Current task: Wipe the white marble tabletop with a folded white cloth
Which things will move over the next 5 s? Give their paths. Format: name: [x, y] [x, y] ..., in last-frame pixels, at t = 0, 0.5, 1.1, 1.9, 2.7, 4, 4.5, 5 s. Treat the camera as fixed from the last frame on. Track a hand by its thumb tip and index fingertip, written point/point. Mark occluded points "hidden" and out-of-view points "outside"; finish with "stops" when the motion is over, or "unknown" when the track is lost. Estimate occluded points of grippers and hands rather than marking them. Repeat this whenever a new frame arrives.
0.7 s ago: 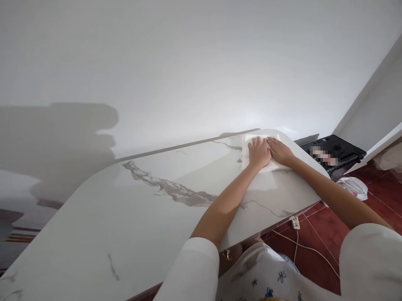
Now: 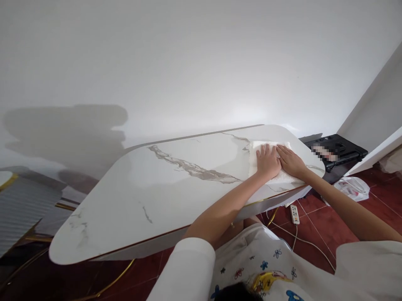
folded white cloth: [274, 161] [280, 170] [275, 154] [260, 137] [260, 133] [278, 151] [285, 170] [292, 166]
left hand: [277, 157]/[274, 146] [285, 165]/[280, 152] [280, 149]/[276, 140] [264, 133]/[263, 127] [263, 127]/[262, 122] [282, 146]/[280, 138] [290, 163]/[287, 151] [298, 160]/[294, 149]
right hand: [278, 157]/[274, 147] [285, 164]/[279, 153] [281, 149]/[276, 141] [267, 133]/[262, 128] [264, 128]/[261, 123] [283, 147]/[278, 139] [290, 162]/[284, 151] [298, 160]/[291, 149]

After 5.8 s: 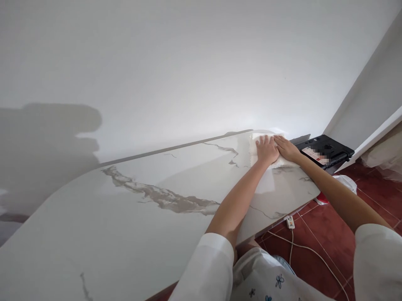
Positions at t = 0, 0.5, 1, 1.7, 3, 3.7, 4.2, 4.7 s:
folded white cloth: [271, 150] [261, 141] [256, 137] [271, 141] [278, 187] [203, 231] outside outside
left hand: [275, 145]/[272, 137] [265, 136]/[263, 129] [261, 131]/[259, 126] [275, 136]/[273, 130] [285, 182]/[279, 167] [207, 221]/[210, 197] [36, 295]/[63, 251] unknown
right hand: [275, 145]/[270, 138] [266, 136]/[261, 130] [261, 131]/[257, 126] [275, 136]/[271, 130] [286, 179]/[278, 166] [213, 217]/[207, 196] [40, 295]/[59, 252] outside/[10, 233]

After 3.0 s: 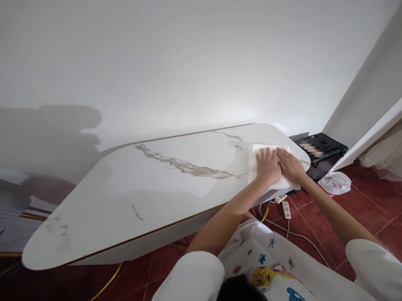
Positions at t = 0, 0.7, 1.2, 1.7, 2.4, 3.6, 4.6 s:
folded white cloth: [273, 166] [211, 191] [99, 225] [70, 208] [107, 167] [130, 159] [95, 213]
left hand: [277, 161]/[274, 150] [215, 182]/[217, 168] [104, 213]/[115, 193] unknown
right hand: [279, 160]/[274, 151] [220, 181]/[216, 167] [107, 213]/[114, 191] [73, 195]/[81, 178] [110, 158]/[114, 148] [133, 152]/[137, 143] [104, 197]/[110, 179]

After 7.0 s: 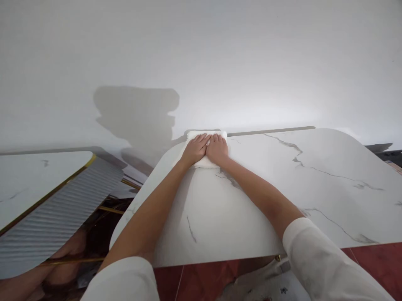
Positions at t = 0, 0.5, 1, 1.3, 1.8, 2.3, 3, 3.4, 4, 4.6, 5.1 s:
folded white cloth: [207, 149] [205, 165] [198, 182] [189, 197] [180, 224] [204, 204] [213, 159] [211, 149] [215, 143] [220, 153] [216, 173]
right hand: [209, 144]/[212, 135] [207, 159]/[210, 148] [202, 177]/[205, 162] [194, 192]/[198, 174] [189, 214]/[190, 191] [211, 198]/[210, 179] [217, 153]/[217, 143] [217, 143]/[217, 135] [220, 137]/[220, 132] [226, 148]/[226, 139] [221, 168]/[222, 155]

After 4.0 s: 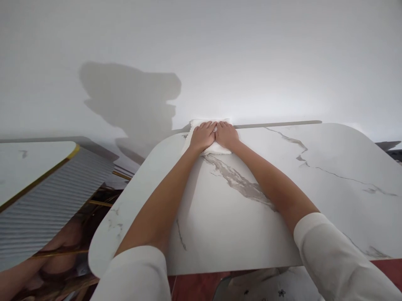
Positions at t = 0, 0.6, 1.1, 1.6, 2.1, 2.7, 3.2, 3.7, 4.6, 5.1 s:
folded white cloth: [211, 136] [216, 148] [211, 171] [200, 201] [206, 219] [219, 167] [216, 146] [224, 138] [228, 166] [215, 203]
left hand: [213, 132]/[217, 123] [219, 144]/[221, 133] [213, 166]/[216, 151] [201, 196]/[207, 175] [208, 210]/[213, 185] [221, 162]/[224, 147] [219, 142]/[222, 131] [226, 133]/[229, 123] [228, 163]/[231, 148] [216, 197]/[221, 175]
right hand: [217, 130]/[217, 124] [222, 143]/[223, 132] [217, 165]/[219, 150] [207, 197]/[208, 174] [215, 211]/[213, 187] [226, 162]/[226, 148] [223, 141]/[223, 130] [230, 133]/[230, 123] [234, 163]/[234, 148] [222, 199]/[222, 176]

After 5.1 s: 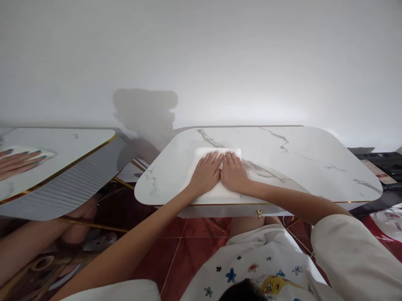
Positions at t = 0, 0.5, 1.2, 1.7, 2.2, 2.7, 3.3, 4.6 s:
folded white cloth: [217, 172] [208, 189] [230, 156] [228, 140] [228, 133] [238, 133] [237, 145] [234, 187]
left hand: [218, 168]/[223, 155] [211, 184]/[217, 166] [231, 152]/[234, 142] [230, 137]/[233, 130] [230, 130]/[233, 124] [240, 130]/[243, 124] [238, 142]/[242, 134] [237, 181]/[242, 165]
right hand: [222, 168]/[224, 154] [217, 184]/[217, 167] [236, 152]/[236, 142] [233, 137]/[234, 130] [233, 130]/[234, 124] [243, 130]/[244, 124] [242, 142]/[243, 134] [242, 182]/[242, 166]

